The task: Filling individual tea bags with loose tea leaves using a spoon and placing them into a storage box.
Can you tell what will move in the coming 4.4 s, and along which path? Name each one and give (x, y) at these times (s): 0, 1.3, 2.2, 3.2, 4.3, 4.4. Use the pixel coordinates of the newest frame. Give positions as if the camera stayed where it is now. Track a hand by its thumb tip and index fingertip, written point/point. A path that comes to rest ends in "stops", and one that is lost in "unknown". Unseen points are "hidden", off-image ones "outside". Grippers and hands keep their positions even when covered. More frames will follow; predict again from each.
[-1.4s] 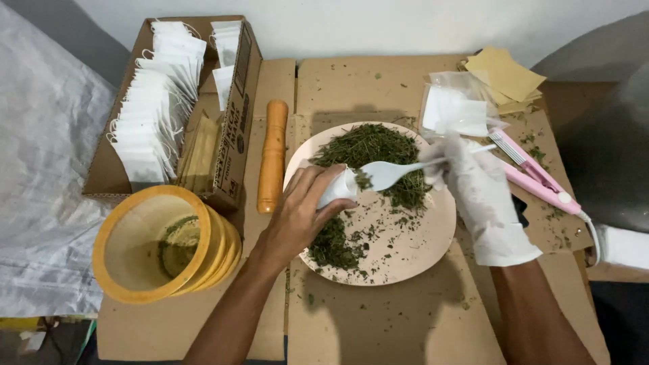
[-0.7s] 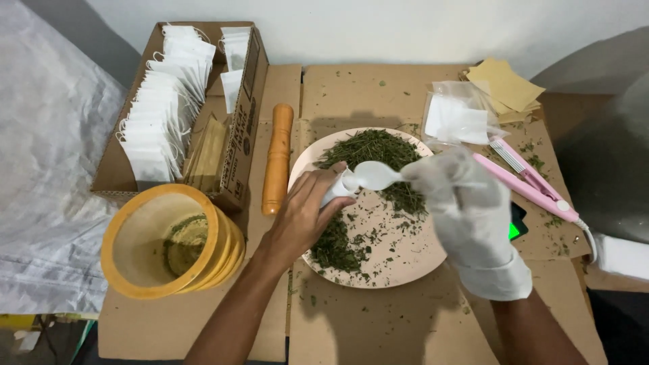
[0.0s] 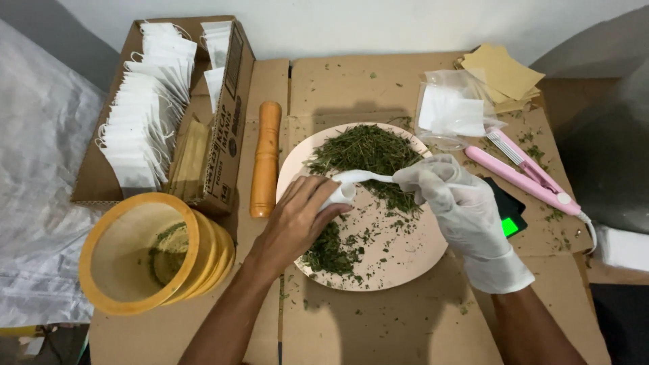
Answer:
white plastic spoon: (375, 177) (387, 176) (388, 232) (385, 246) (396, 207) (406, 199)
white drawstring tea bag: (339, 195) (330, 192) (324, 186) stops
left hand: (347, 208)/(343, 183) (344, 207)/(331, 171) (336, 197)/(327, 166) stops
right hand: (407, 172)/(401, 182) (437, 165)/(415, 174) (396, 201)/(391, 218) (378, 214)/(386, 228) (421, 168)/(410, 185) (430, 161)/(423, 180)

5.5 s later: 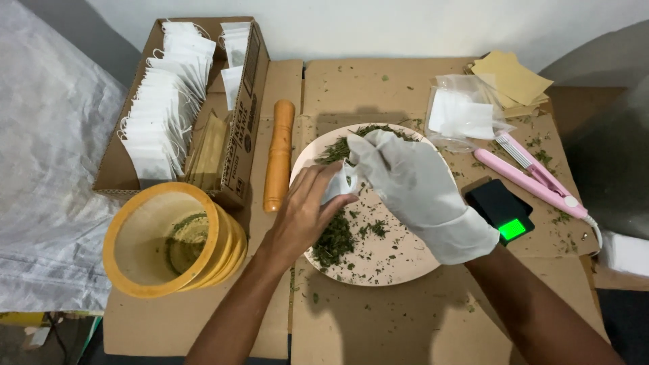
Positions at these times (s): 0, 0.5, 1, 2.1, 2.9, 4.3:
white plastic spoon: (357, 170) (363, 163) (381, 169) (386, 216) (417, 183) (383, 235)
right hand: (358, 150)/(361, 156) (388, 149)/(401, 152) (396, 153)/(384, 172) (394, 190)/(389, 208) (443, 145)/(426, 167) (411, 248)/(424, 271)

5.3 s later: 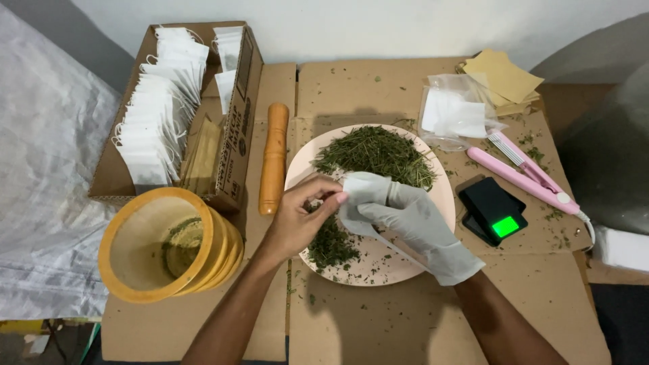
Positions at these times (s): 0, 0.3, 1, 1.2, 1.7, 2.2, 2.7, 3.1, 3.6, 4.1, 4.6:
white drawstring tea bag: (363, 198) (366, 201) (370, 198) (371, 203) (368, 203) (368, 211) (366, 196) (366, 199) (367, 208) (368, 203) (370, 195)
left hand: (343, 197)/(346, 195) (349, 202)/(351, 200) (355, 209)/(354, 206) (354, 212)/(354, 211) (347, 213)/(348, 210) (349, 211)/(348, 209) (344, 201)/(347, 198) (347, 204)/(351, 201) (347, 209)/(352, 205) (346, 203)/(349, 201) (344, 202)/(348, 198)
right hand: (346, 208)/(353, 200) (349, 209)/(353, 205) (339, 224)/(346, 199) (362, 206)/(369, 196) (373, 193)/(373, 187) (364, 198)/(369, 190) (377, 191)/(379, 185) (368, 195)/(375, 189) (365, 200)/(371, 192) (380, 189)/(380, 190) (352, 216)/(355, 203)

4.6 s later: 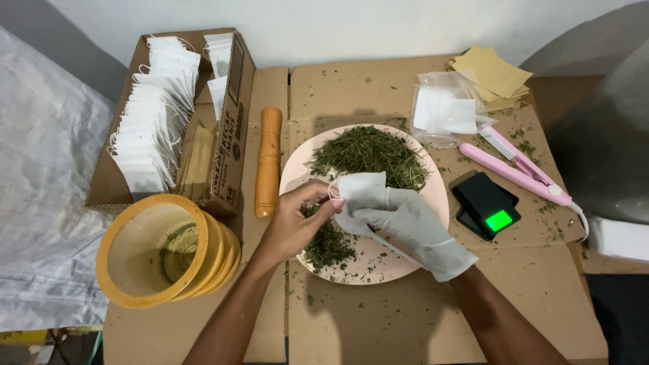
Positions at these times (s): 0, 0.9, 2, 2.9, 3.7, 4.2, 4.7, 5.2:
white drawstring tea bag: (362, 195) (365, 193) (357, 196) (364, 191) (359, 196) (370, 205) (494, 193) (494, 193)
left hand: (336, 203)/(340, 198) (346, 211)/(345, 199) (342, 210)/(345, 208) (326, 187)/(329, 187) (322, 192)/(330, 180) (353, 211)/(357, 208) (352, 207)/(358, 184) (344, 203)/(352, 184)
right hand: (345, 217)/(348, 203) (345, 216)/(354, 209) (364, 194)/(366, 192) (368, 187)/(371, 185) (364, 194)/(366, 186) (372, 190)/(371, 177) (524, 154)/(526, 166) (524, 177)/(537, 178)

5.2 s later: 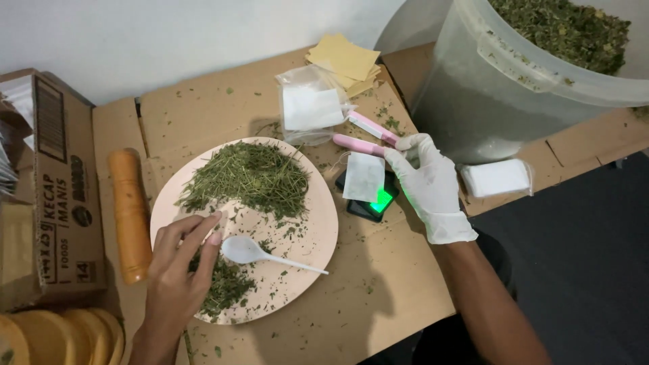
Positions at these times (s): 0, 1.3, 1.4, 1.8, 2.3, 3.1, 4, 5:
white drawstring tea bag: (364, 177) (362, 173) (350, 177) (249, 200) (59, 215) hidden hidden hidden
row of filled white tea bags: (8, 162) (8, 162) (8, 162) (8, 162) (8, 162) (8, 162) (27, 157) (16, 158)
left hand: (217, 237)/(219, 215) (211, 234)/(214, 213) (210, 233)/(210, 214) (219, 247)/(214, 222) (29, 205)/(40, 202) outside outside outside
right hand: (388, 152)/(399, 150) (380, 155)/(376, 144) (360, 159)/(345, 161) (258, 185)/(253, 177) (75, 195)/(79, 184) outside (16, 242)/(34, 211) outside/(17, 188)

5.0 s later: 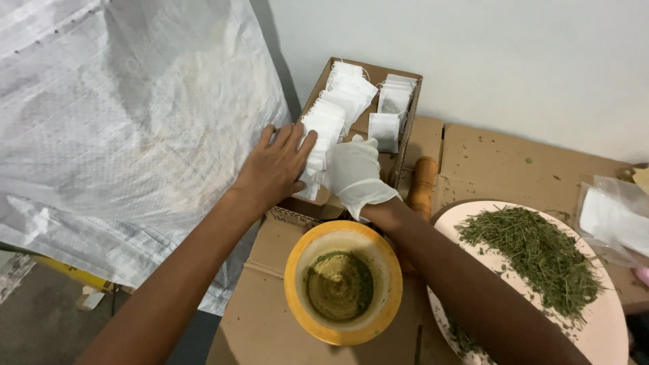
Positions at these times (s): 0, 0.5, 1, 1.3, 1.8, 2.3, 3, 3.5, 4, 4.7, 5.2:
row of filled white tea bags: (331, 120) (330, 121) (331, 121) (328, 121) (328, 120) (329, 121) (334, 117) (378, 139) stops
left hand: (298, 184)/(312, 134) (295, 201)/(317, 132) (296, 206)/(328, 129) (299, 207)/(334, 131) (301, 206)/(333, 131) (304, 208)/(335, 135) (337, 166)/(329, 122) (455, 205)/(459, 178) (549, 254)/(547, 233) (601, 239)/(595, 235) (621, 240)/(611, 239)
right hand: (320, 171)/(350, 148) (352, 119)/(356, 124) (367, 106)/(373, 110) (357, 109)/(354, 113) (355, 100)/(351, 89) (365, 106)/(360, 88) (377, 119)/(388, 115) (477, 213)/(482, 193) (596, 256)/(594, 248) (613, 260)/(617, 253) (609, 252)/(604, 247)

